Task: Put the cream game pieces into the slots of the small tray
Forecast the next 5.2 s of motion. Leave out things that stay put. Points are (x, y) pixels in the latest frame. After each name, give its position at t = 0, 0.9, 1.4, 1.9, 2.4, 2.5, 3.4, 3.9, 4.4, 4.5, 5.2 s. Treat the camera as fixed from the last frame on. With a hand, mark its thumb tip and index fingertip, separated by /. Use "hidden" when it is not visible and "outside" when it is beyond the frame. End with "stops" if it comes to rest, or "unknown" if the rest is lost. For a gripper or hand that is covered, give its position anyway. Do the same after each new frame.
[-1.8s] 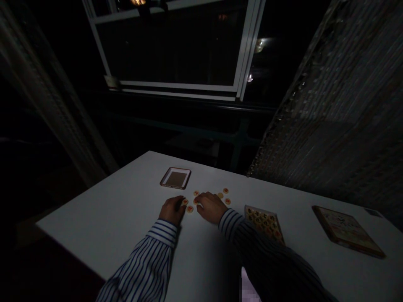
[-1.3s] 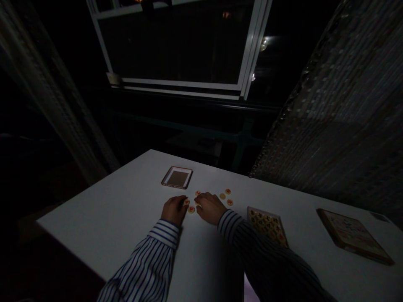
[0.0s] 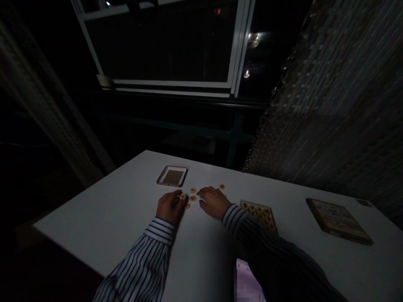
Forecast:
round cream game piece with red character: (183, 196) (196, 198) (203, 199) (210, 200) (217, 202) (218, 203) (226, 204) (229, 204) (235, 204) (236, 203) (242, 203)
left hand: (183, 199)/(182, 192) (197, 200)/(196, 192) (205, 202)/(203, 194) (211, 204)/(209, 195) (217, 206)/(217, 198) (219, 206)/(218, 198) (227, 208)/(226, 199) (230, 208)/(229, 199) (236, 208)/(236, 199) (237, 207)/(236, 198) (244, 208)/(242, 199)
right hand: (201, 202)/(197, 195) (211, 201)/(206, 194) (220, 203)/(213, 196) (225, 206)/(219, 196) (232, 208)/(226, 198) (234, 208)/(227, 198) (244, 208)/(238, 198) (247, 207)/(241, 197) (249, 206)/(243, 199) (249, 206)/(244, 200) (254, 204)/(249, 200)

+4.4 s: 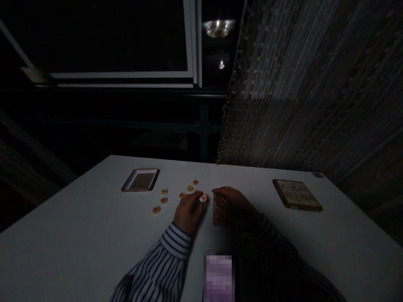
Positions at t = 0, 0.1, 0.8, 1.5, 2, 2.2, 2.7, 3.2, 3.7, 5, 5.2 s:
round cream game piece with red character: (203, 199) (204, 198) (211, 196) (214, 200) (215, 201) (216, 201) (216, 201) (215, 201) (214, 201) (232, 197) (235, 195)
left hand: (203, 202)/(203, 193) (204, 202)/(204, 192) (212, 201)/(211, 192) (214, 205)/(213, 195) (215, 207)/(213, 197) (215, 208)/(213, 198) (213, 203)/(212, 199) (212, 203)/(210, 199) (212, 201)/(209, 198) (210, 204)/(210, 201) (211, 205)/(210, 202)
right hand: (216, 198)/(211, 192) (216, 198)/(212, 192) (221, 195)/(217, 192) (220, 203)/(216, 199) (219, 206)/(215, 201) (219, 204)/(217, 200) (221, 203)/(216, 202) (220, 203)/(216, 201) (217, 207)/(213, 200) (232, 201)/(231, 198) (236, 199)/(233, 195)

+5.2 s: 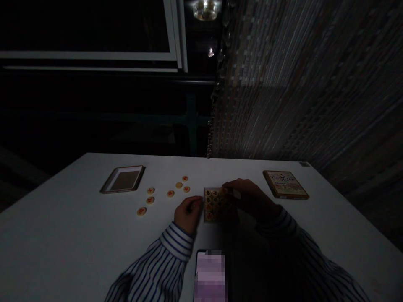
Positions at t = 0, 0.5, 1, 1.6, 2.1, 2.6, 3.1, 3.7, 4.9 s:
right hand: (226, 194)/(223, 190) (231, 194)/(226, 189) (233, 196)/(229, 191) (234, 199)/(231, 194) stops

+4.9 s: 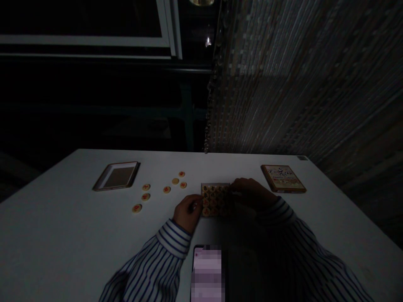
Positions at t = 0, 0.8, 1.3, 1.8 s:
right hand: (232, 196)/(229, 192) (231, 194)/(227, 191) (225, 193)/(221, 190) (226, 192)/(221, 189)

